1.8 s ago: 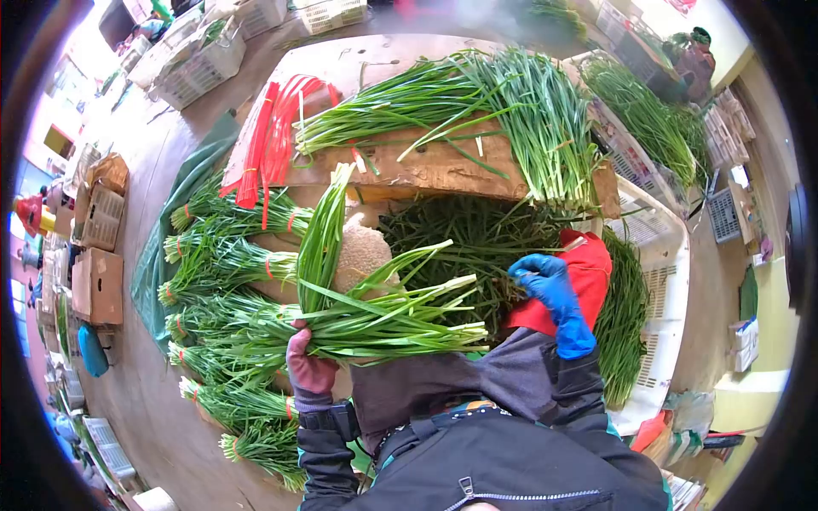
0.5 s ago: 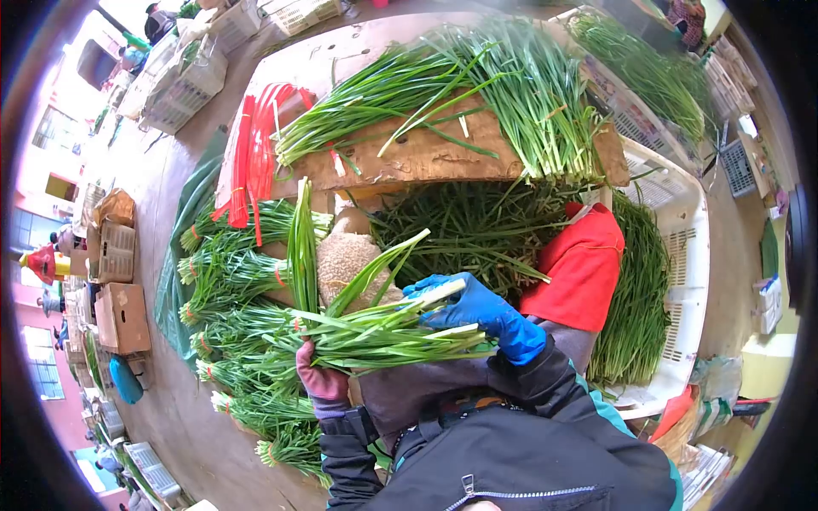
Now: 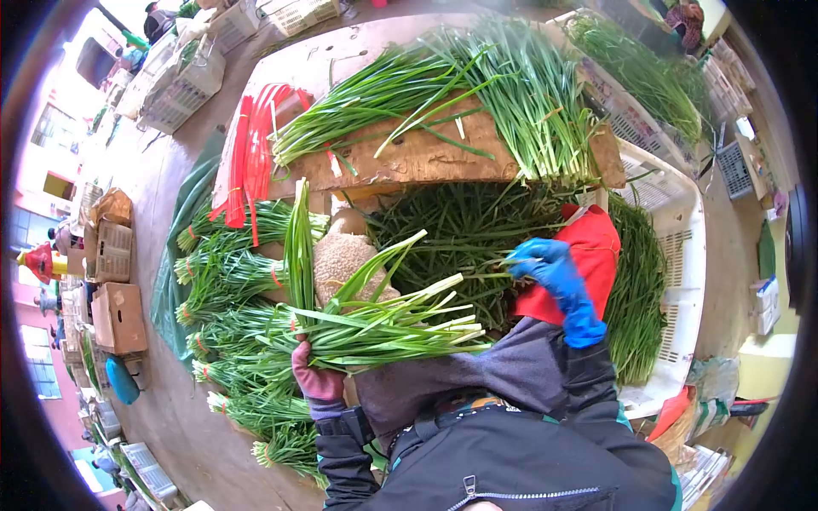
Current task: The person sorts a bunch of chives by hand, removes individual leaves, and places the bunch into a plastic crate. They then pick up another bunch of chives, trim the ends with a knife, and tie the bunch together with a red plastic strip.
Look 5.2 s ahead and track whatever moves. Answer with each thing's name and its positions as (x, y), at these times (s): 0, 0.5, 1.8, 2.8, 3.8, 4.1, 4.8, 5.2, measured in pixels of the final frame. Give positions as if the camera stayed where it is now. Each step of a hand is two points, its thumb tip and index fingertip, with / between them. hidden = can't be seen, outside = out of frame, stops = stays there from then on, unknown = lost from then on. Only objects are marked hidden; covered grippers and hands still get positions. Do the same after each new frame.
right hand: (512, 266)/(507, 259) (450, 299)/(442, 286) (450, 322)/(443, 308) (451, 313)/(447, 305) (524, 290)/(522, 287) (484, 305)/(482, 300) (456, 319)/(444, 293) (590, 230)/(588, 218)

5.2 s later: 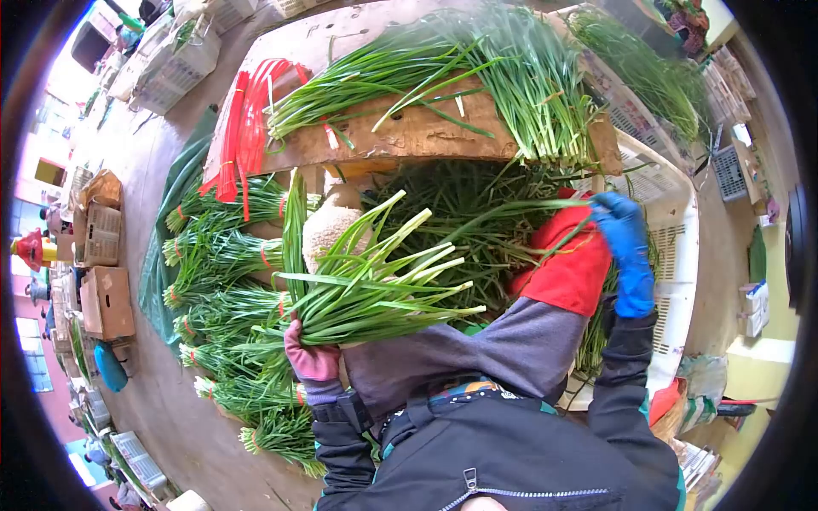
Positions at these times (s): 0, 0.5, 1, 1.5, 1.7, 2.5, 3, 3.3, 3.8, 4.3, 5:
right hand: (588, 212)/(586, 200) (469, 325)/(462, 293) (534, 281)/(532, 271) (459, 285)/(459, 283) (481, 280)/(483, 284) (469, 317)/(468, 308) (487, 310)/(485, 294) (463, 300)/(462, 297) (513, 289)/(508, 278) (438, 343)/(431, 337) (469, 306)/(464, 289)

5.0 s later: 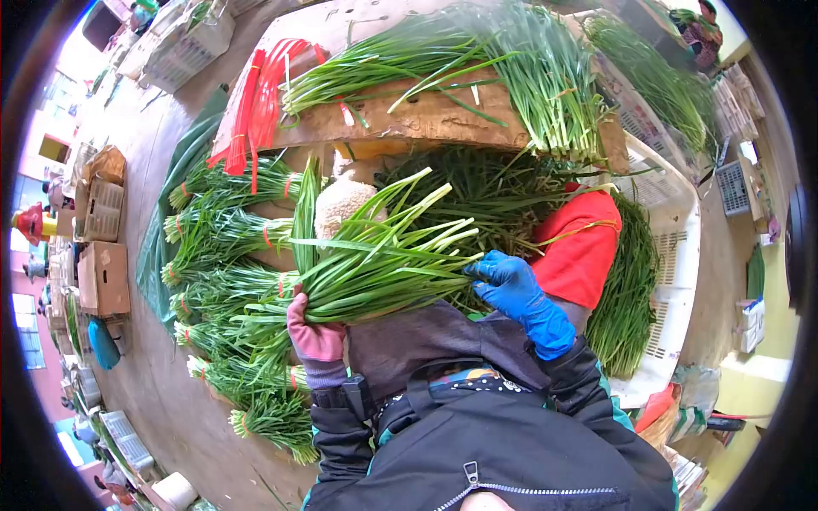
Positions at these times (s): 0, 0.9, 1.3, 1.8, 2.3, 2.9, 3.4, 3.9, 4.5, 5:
bunch of green chives: (360, 276) (360, 278) (358, 278) (360, 278) (360, 277) (332, 316) (332, 311) (327, 310) (319, 299) (332, 290)
left hand: (305, 303)/(298, 284) (301, 302)/(297, 282) (303, 303)/(298, 283) (304, 303)/(299, 283) (304, 301)/(300, 280) (293, 340)/(282, 310) (285, 331)/(282, 308) (280, 328)/(278, 305) (273, 323)/(269, 298) (281, 305)/(281, 282)
right hand: (475, 289)/(471, 272) (484, 287)/(476, 283) (457, 283)/(453, 280) (465, 301)/(471, 282) (511, 284)/(508, 279) (529, 227)/(523, 218) (517, 243)/(516, 235) (472, 241)/(467, 227) (426, 207)/(428, 165) (422, 229)/(416, 215)

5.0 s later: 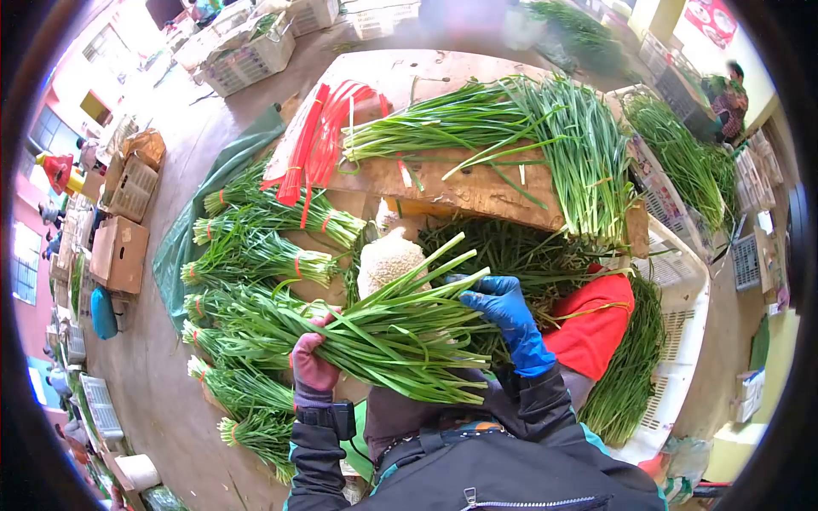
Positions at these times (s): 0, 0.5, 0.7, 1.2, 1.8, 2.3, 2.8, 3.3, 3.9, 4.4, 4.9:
bunch of green chives: (368, 335) (368, 335) (367, 338) (360, 335) (359, 340) (342, 345) (347, 344) (347, 335) (339, 331) (347, 331) (359, 329)
few loose chive stalks: hidden hidden hidden hidden (495, 306) (534, 291) (586, 187) hidden hidden hidden hidden
left hand: (317, 339)/(321, 318) (317, 339)/(324, 316) (312, 339)/(319, 315) (312, 332)/(329, 306) (309, 334)/(318, 314) (281, 341)/(284, 327) (289, 334)/(295, 321) (289, 327)/(297, 311) (298, 320)/(304, 300) (304, 320)/(321, 297) (316, 315)/(325, 299)
right hand: (462, 295)/(458, 282) (529, 277)/(529, 274) (578, 285)/(581, 274) (452, 311)/(450, 298) (581, 273)/(576, 275) (649, 244)/(643, 245) (623, 148)/(629, 122) (563, 260)/(557, 236) (440, 331)/(438, 318) (451, 285)/(441, 282) (495, 299)/(490, 292)

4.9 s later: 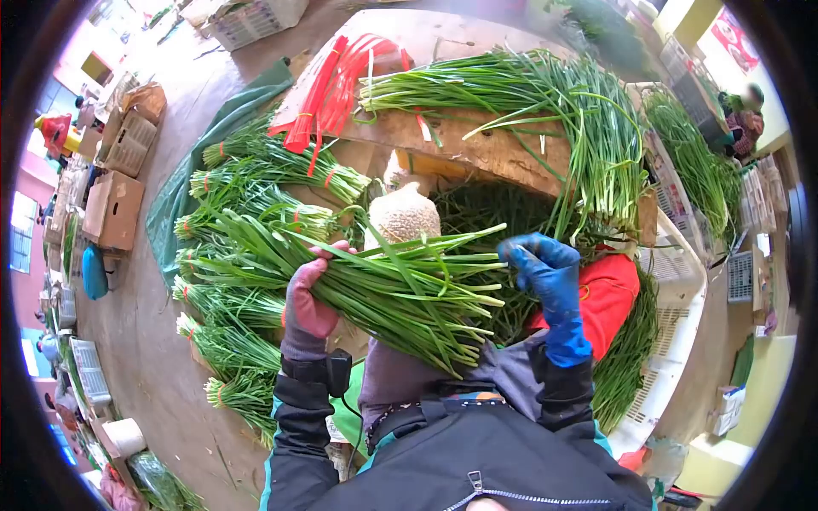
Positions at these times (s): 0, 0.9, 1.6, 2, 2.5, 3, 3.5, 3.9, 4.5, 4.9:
left hand: (320, 266)/(331, 248) (320, 268)/(328, 251) (323, 270)/(332, 252) (325, 270)/(334, 251) (328, 272)/(340, 253) stops
right hand: (514, 262)/(508, 254) (444, 300)/(451, 288) (467, 293)/(469, 286) (467, 291)/(467, 285) (470, 295)/(470, 288) (458, 269)/(457, 262) (522, 244)/(515, 244) (486, 290)/(489, 284) (448, 295)/(453, 288) (466, 289)/(469, 286)

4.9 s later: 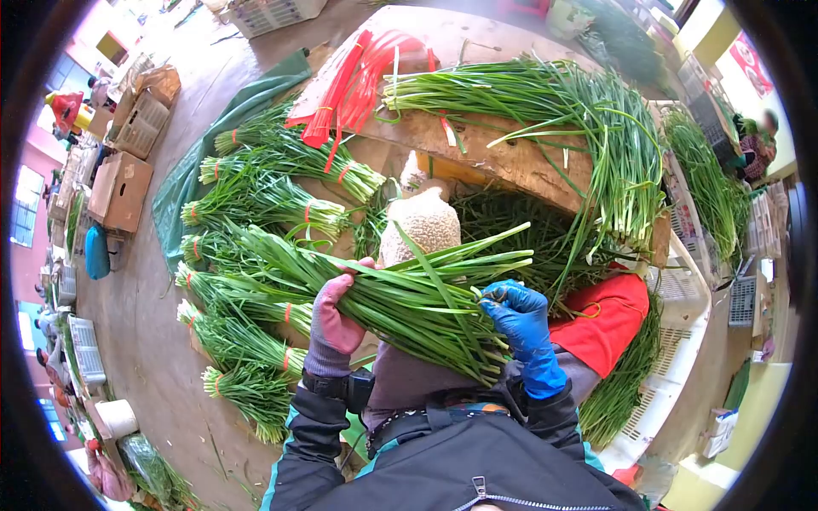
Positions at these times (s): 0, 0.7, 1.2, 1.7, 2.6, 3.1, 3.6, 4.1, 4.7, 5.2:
bunch of green chives: (385, 298) (389, 297) (393, 282) (610, 216) (525, 194) (520, 190) (521, 196) stops
left hand: (344, 278)/(364, 260) (344, 280)/(355, 264) (360, 260)/(375, 242) (492, 184)/(484, 136) (512, 245)/(543, 259) (517, 278)/(535, 275) (516, 274)/(540, 279) (514, 268)/(539, 274) (507, 268)/(529, 268) (507, 272)/(523, 270)
right hand: (483, 303)/(487, 300) (580, 271)/(578, 274) (495, 271)/(514, 215) (590, 216)/(589, 182) (565, 247)/(568, 235) (530, 252)/(533, 246) (555, 265)/(555, 246) (595, 240)/(593, 240) (541, 303)/(546, 313) (518, 307)/(529, 306)

